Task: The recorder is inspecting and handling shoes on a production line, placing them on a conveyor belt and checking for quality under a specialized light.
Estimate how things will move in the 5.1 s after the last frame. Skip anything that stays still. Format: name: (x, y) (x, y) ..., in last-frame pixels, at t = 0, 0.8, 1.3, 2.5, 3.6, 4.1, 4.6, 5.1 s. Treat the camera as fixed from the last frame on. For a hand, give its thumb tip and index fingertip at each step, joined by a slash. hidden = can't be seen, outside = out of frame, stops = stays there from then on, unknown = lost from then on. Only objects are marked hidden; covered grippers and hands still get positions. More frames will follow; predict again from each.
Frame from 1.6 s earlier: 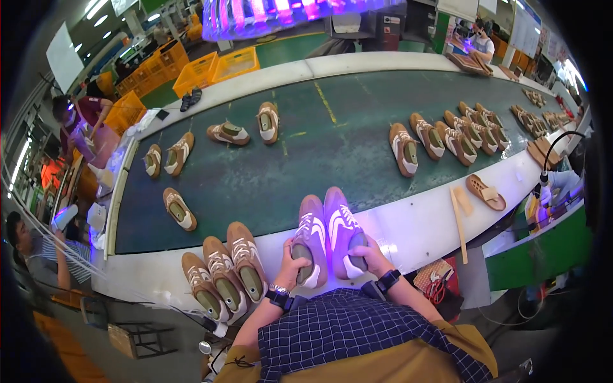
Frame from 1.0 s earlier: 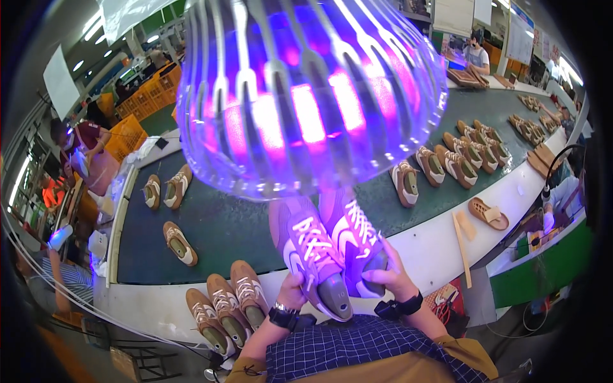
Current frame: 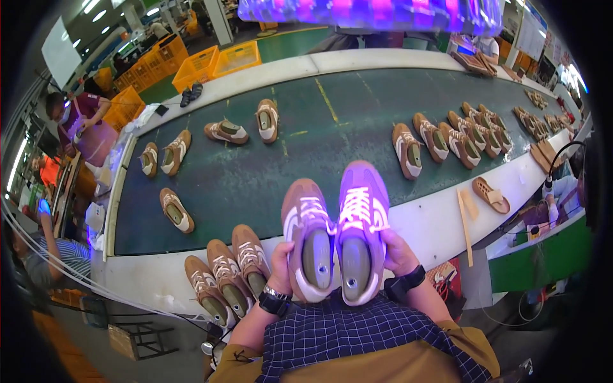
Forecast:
brown sneaker with white stripes: (308, 239) (285, 230) (286, 229) (282, 231) (303, 245) (297, 242) (197, 198) (211, 200)
brown sneaker with white stripes: (361, 232) (382, 218) (382, 220) (382, 219) (368, 241) (373, 245) stops
left hand: (291, 241)/(314, 235) (278, 233)/(285, 223) (280, 232)/(286, 222) (280, 234)/(283, 224) (286, 239)/(305, 231) (278, 240)/(302, 234) (197, 209)/(212, 208) (257, 261)/(246, 254)
right hand: (383, 228)/(358, 221) (392, 216)/(382, 208) (390, 218)/(379, 211) (388, 219)/(379, 212) (383, 229)/(366, 226) (396, 241)/(370, 248) (400, 241)/(374, 252) (397, 242)/(373, 255)

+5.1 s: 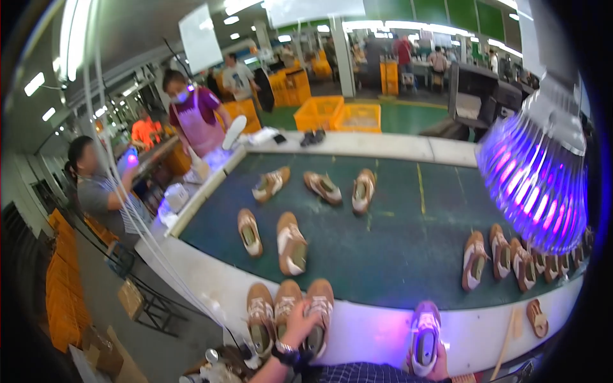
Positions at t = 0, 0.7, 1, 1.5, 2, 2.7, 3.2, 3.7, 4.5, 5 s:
brown sneaker with white stripes: (291, 243) (291, 243) (291, 243) (291, 243) (291, 243) (291, 243) (301, 244) (328, 240) (424, 282) (416, 296)
brown sneaker with white stripes: (424, 337) (437, 337) (442, 336) (445, 338) (453, 323) stops
brown sneaker with white stripes: (363, 191) (363, 191) (363, 191) (363, 191) (362, 191) (403, 262) (406, 269) (420, 268) (457, 276) (447, 297)
left hand: (318, 314)/(311, 303) (331, 329)/(322, 311) (341, 309)/(335, 300) (378, 216)/(365, 207) (365, 202)/(353, 196) (397, 275)/(394, 279) (302, 239)/(290, 239) (328, 239)/(324, 233) (400, 303)/(419, 283) (397, 293)/(416, 288)

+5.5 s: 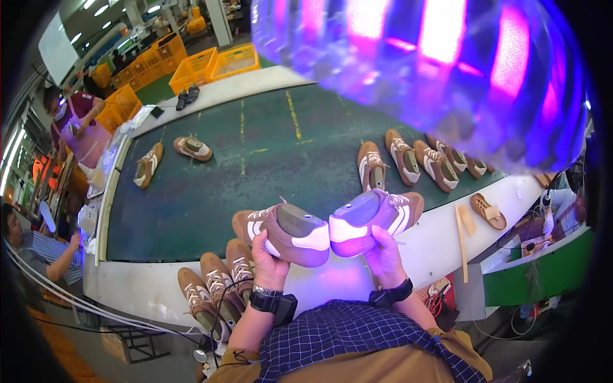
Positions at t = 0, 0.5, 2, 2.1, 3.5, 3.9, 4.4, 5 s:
brown sneaker with white stripes: (283, 233) (278, 232) (273, 234) (273, 234) (177, 208) stops
brown sneaker with white stripes: (373, 245) (373, 245) (373, 245) (373, 245) (373, 245) (373, 245) (373, 245) (359, 247)
brown sneaker with white stripes: (374, 220) (374, 226) (372, 224) (374, 223) (281, 135) stops
brown sneaker with white stripes: (372, 168) (372, 168) (372, 168) (372, 168) (372, 168) (357, 173) (305, 240) (324, 250)
left hand: (265, 230)/(272, 217) (258, 232)/(266, 220) (258, 236)/(262, 223) (257, 235)/(262, 223) (262, 243)/(272, 244) (265, 254)/(274, 253) (286, 239)/(309, 234) (307, 256)/(327, 249)
right hand: (376, 228)/(367, 216) (371, 232)/(363, 222) (370, 233)/(365, 228) (370, 233)/(365, 228) (364, 189)/(375, 184) (356, 183)/(362, 182) (360, 268)/(363, 241) (375, 271)/(373, 253)

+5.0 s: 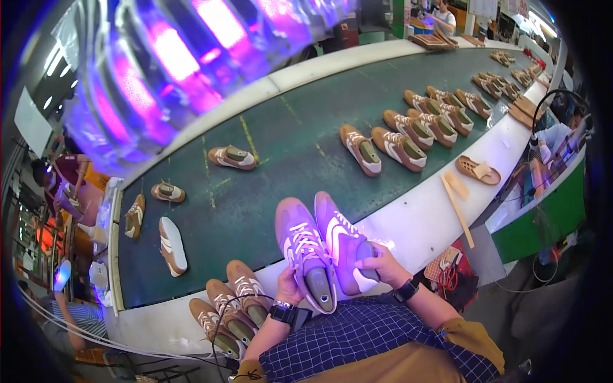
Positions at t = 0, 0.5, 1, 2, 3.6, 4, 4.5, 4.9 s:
brown sneaker with white stripes: (345, 243) (329, 235) (325, 243) (356, 231) (357, 231) (359, 232) (364, 228) (357, 245)
brown sneaker with white stripes: (305, 254) (281, 261) (281, 253) (268, 255) (268, 256) (266, 259) (263, 260) (206, 228)
left hand: (290, 263)/(312, 253) (269, 259)/(301, 246) (260, 268)/(278, 251) (256, 262)/(261, 250) (259, 262)/(265, 251) (261, 265)/(263, 254) (262, 265)/(260, 254) (189, 234)/(200, 223)
right hand: (360, 263)/(356, 246) (352, 235)/(331, 228) (353, 261)/(324, 236) (360, 228)/(353, 220) (358, 230)/(350, 224) (360, 233)/(352, 226) (360, 233)/(357, 223) (368, 242)/(354, 239)

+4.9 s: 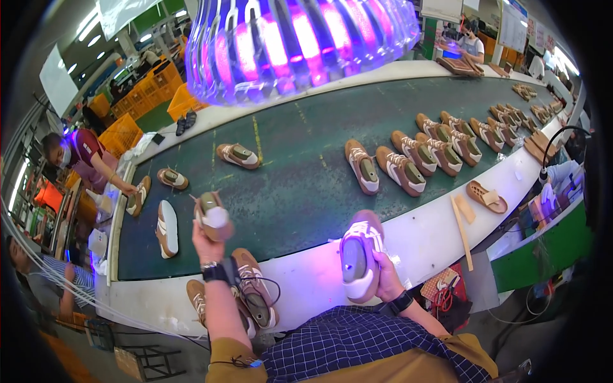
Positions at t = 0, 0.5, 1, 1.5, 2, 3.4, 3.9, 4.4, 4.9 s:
brown sneaker with white stripes: (361, 255) (288, 151) (286, 135) stops
brown sneaker with white stripes: (213, 216) (201, 214) (191, 212) stops
brown sneaker with white stripes: (362, 166) (362, 166) (360, 160) (361, 164) (361, 164) (352, 216) (354, 247) (360, 224) (360, 230)
brown sneaker with white stripes: (254, 286) (254, 286) (254, 286) (254, 286) (254, 286) (314, 268) (319, 268) (366, 244) (357, 250)
left hand: (195, 219)/(208, 210) (254, 241)/(264, 242) (228, 278)/(223, 276) (265, 281)/(258, 281) (229, 347)/(229, 354) (278, 296)/(252, 286) (287, 298)/(280, 283) (284, 274)/(295, 250) (283, 266)/(300, 250)
right hand: (375, 251)/(361, 247) (304, 140)/(290, 144) (360, 171)/(371, 163) (364, 179)/(374, 177) (361, 179)/(372, 178) (368, 229)/(356, 224) (376, 264)/(361, 249) (392, 266)/(367, 225) (386, 266)/(367, 232)

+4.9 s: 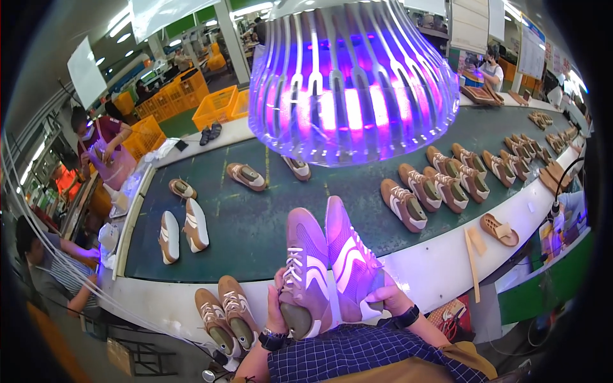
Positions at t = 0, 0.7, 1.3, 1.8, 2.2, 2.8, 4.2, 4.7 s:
brown sneaker with white stripes: (352, 260) (312, 270) (363, 271) (381, 265) (383, 265) (385, 266) (423, 271) (436, 253)
brown sneaker with white stripes: (306, 274) (285, 291) (307, 281) (297, 278) (299, 277) (299, 278) (279, 299) (289, 281)
left hand: (270, 286)/(290, 273) (284, 287)/(302, 282) (295, 294)/(303, 276) (286, 283)/(288, 273) (287, 282)/(289, 273) (289, 283)/(291, 275) (263, 307)/(269, 302) (313, 291)/(307, 272)
right hand: (372, 299)/(358, 262) (366, 302)/(359, 262) (374, 274)/(361, 265) (391, 260)/(382, 253) (390, 261)/(383, 255) (391, 263)/(383, 257) (433, 274)/(433, 274) (407, 269)/(402, 270)

